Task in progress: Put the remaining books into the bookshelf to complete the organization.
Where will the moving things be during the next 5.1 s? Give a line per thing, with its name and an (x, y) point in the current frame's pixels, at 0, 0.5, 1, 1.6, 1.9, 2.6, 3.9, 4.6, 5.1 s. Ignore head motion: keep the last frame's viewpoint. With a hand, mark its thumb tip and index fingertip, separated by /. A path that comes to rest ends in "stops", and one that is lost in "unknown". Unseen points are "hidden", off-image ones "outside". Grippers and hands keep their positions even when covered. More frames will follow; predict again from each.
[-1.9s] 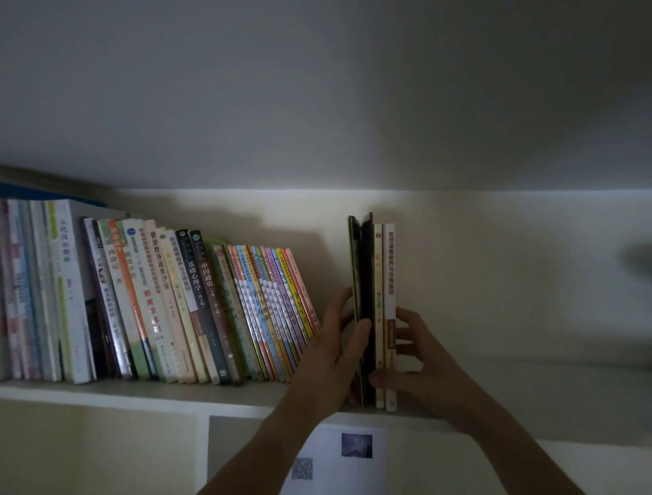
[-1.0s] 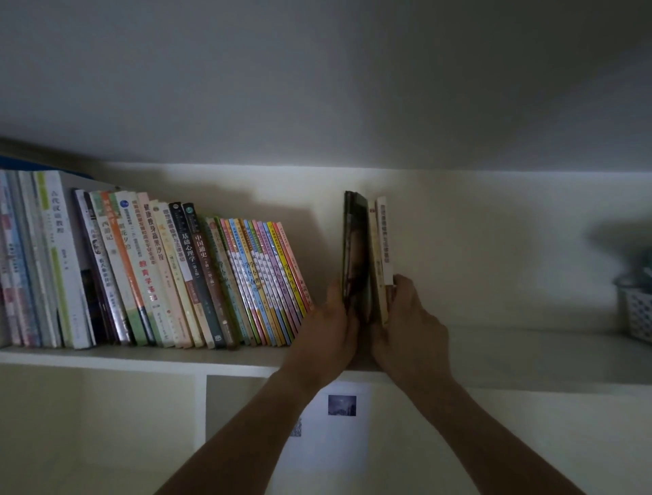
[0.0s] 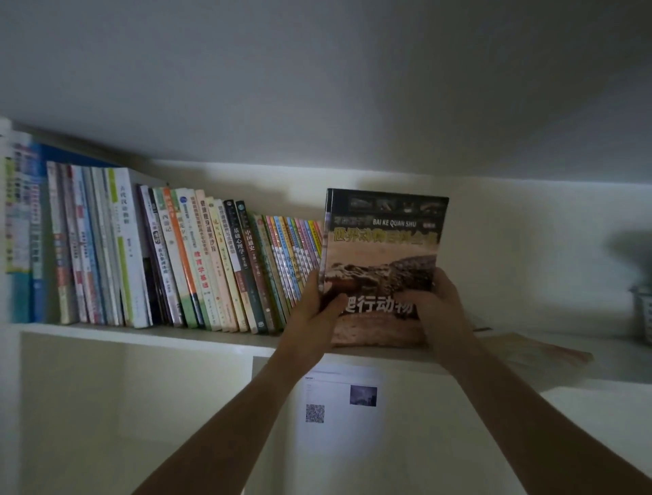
thin dark reptile encyclopedia books: (383, 269) (380, 271) (245, 271) (174, 268) (48, 280) (43, 283) (85, 258) (146, 245) (150, 248)
left hand: (345, 296)/(339, 271) (343, 288)/(337, 272) (210, 272)/(232, 239) (128, 307)/(131, 253) (38, 322)/(8, 268) (15, 317)/(8, 286) (58, 266)/(58, 247) (153, 272)/(131, 253) (173, 271)/(149, 229)
right hand: (394, 299)/(402, 274) (383, 297)/(396, 271) (257, 296)/(251, 266) (198, 311)/(199, 283) (176, 280)/(195, 258) (142, 258)/(172, 198) (162, 246)/(166, 204) (167, 249)/(171, 205) (159, 245)/(173, 205)

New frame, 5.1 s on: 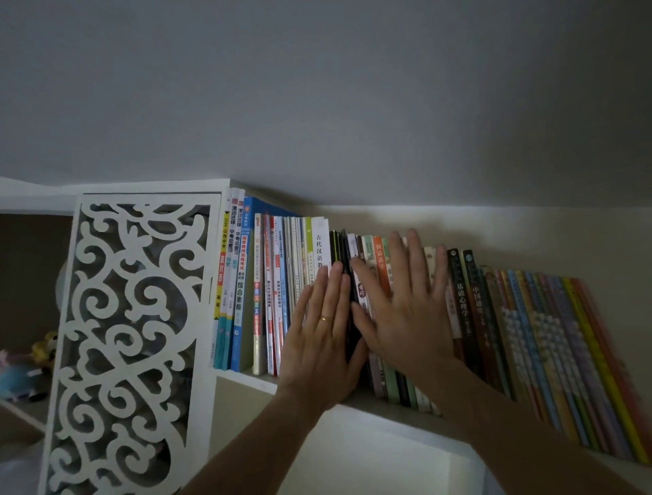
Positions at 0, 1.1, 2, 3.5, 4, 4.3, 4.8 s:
pair of orange-and-white textbooks: hidden outside outside (293, 326) (339, 325) (352, 317) (378, 308)
left hand: (366, 329)/(342, 280) outside outside (278, 352)/(248, 321) (325, 358)/(296, 313) (340, 351)/(308, 307) (347, 320)/(339, 289)
right hand: (355, 298)/(368, 254) outside outside (378, 295)/(406, 239) (383, 283)/(415, 233) (403, 284)/(439, 236) (409, 279)/(449, 239)

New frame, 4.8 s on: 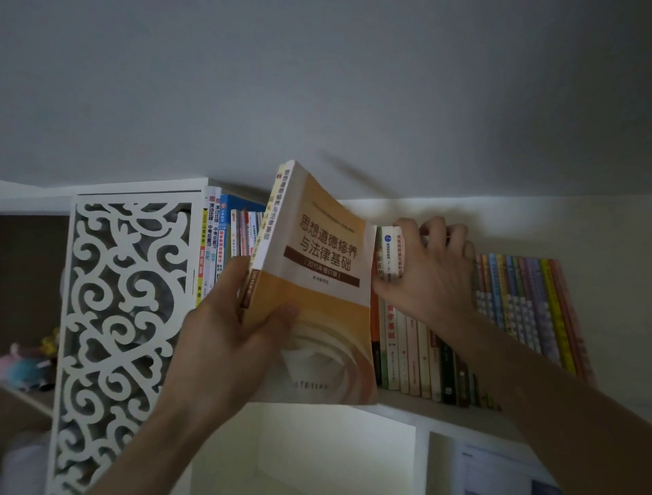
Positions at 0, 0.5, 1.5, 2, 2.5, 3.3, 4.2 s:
pair of orange-and-white textbooks: (314, 291) (313, 313) (346, 295) (344, 295) (337, 252) stops
left hand: (290, 303)/(282, 276) (292, 310)/(285, 282) (353, 316)/(335, 309) (364, 314)/(334, 276) (400, 320)/(358, 264) (386, 254)/(366, 233) (367, 328)/(348, 281)
right hand: (363, 267)/(406, 230) (362, 271)/(404, 226) (368, 276)/(404, 229) (368, 292)/(388, 217) (495, 306)/(560, 314) (499, 293)/(533, 330) (477, 316)/(546, 324)

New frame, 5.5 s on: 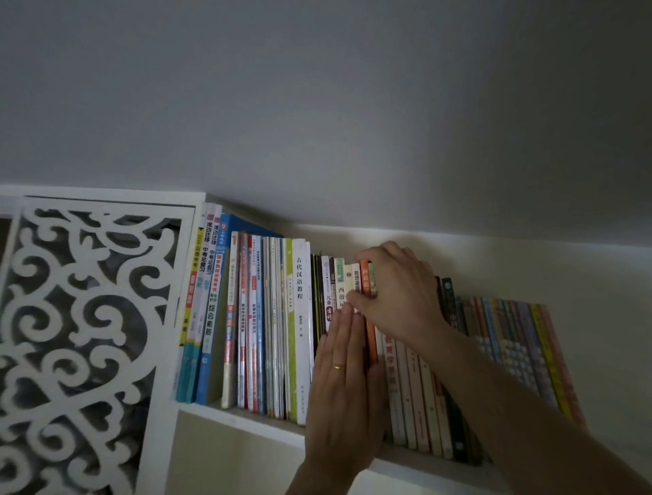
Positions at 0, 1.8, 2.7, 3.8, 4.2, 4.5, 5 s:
bright orange book: (371, 337) (327, 414) (360, 338) (407, 363) stops
left hand: (378, 359)/(359, 312) (307, 449)/(289, 404) (335, 343)/(331, 330) (438, 390)/(381, 311) (464, 419)/(398, 316) (462, 416)/(398, 315) (391, 324)/(353, 266)
right hand: (349, 288)/(356, 255) (347, 325)/(391, 253) (369, 323)/(414, 260) (419, 344)/(473, 280) (499, 379)/(555, 400) (493, 369)/(547, 398) (409, 331)/(460, 264)

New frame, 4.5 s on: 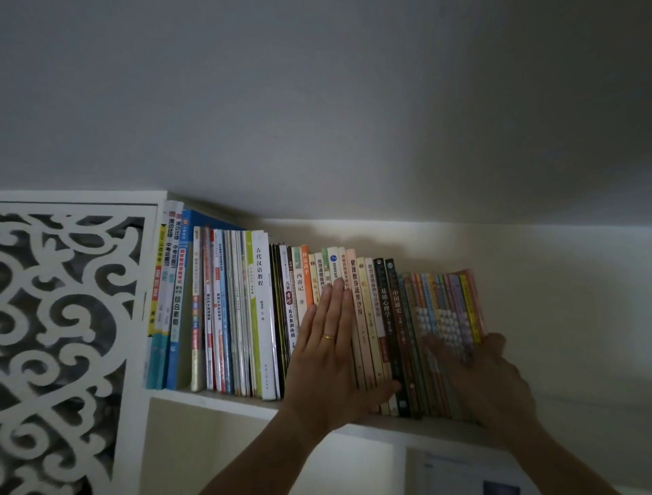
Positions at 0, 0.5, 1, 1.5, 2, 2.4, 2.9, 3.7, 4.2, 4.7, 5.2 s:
pair of orange-and-white textbooks: (317, 281) (317, 281) (317, 281) (317, 281) (317, 281) (324, 327) (326, 329) (314, 301) (310, 343) (355, 384) (346, 346)
left hand: (402, 376)/(348, 294) (340, 302)/(305, 252) (340, 305)/(327, 251) (341, 307)/(323, 257) (341, 304)/(321, 254) (324, 278)/(318, 252) (329, 281)/(319, 259) (337, 317)/(307, 300) (334, 357)/(264, 295) (350, 386)/(311, 278) (354, 315)/(346, 244)
right hand: (430, 335)/(476, 357) (353, 306)/(397, 245) (347, 293)/(364, 251) (358, 287)/(368, 252) (359, 287)/(368, 254) (360, 286)/(369, 254) (360, 287)/(369, 253) (360, 286)/(369, 253) (361, 288)/(370, 256) (378, 293)/(376, 254) (394, 310)/(393, 287)

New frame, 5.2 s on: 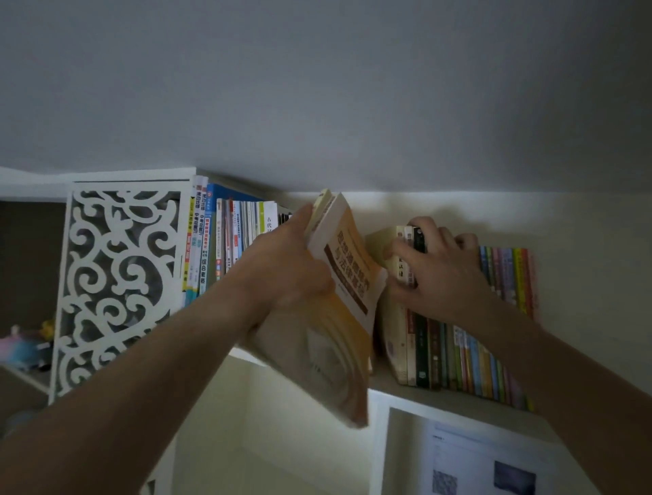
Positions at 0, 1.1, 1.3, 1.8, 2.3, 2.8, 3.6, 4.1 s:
pair of orange-and-white textbooks: (328, 306) (355, 283) (360, 285) (352, 283) (352, 283) (352, 283) hidden hidden
left hand: (333, 277)/(333, 211) (377, 285)/(338, 252) (386, 279)/(346, 244) (398, 357)/(388, 278) (407, 352)/(410, 289) (412, 377)/(412, 326) outside outside
right hand: (388, 278)/(395, 257) (389, 279)/(417, 213) (449, 285)/(534, 251) (440, 309)/(492, 303) (426, 324)/(484, 309) (426, 358)/(501, 336) outside outside

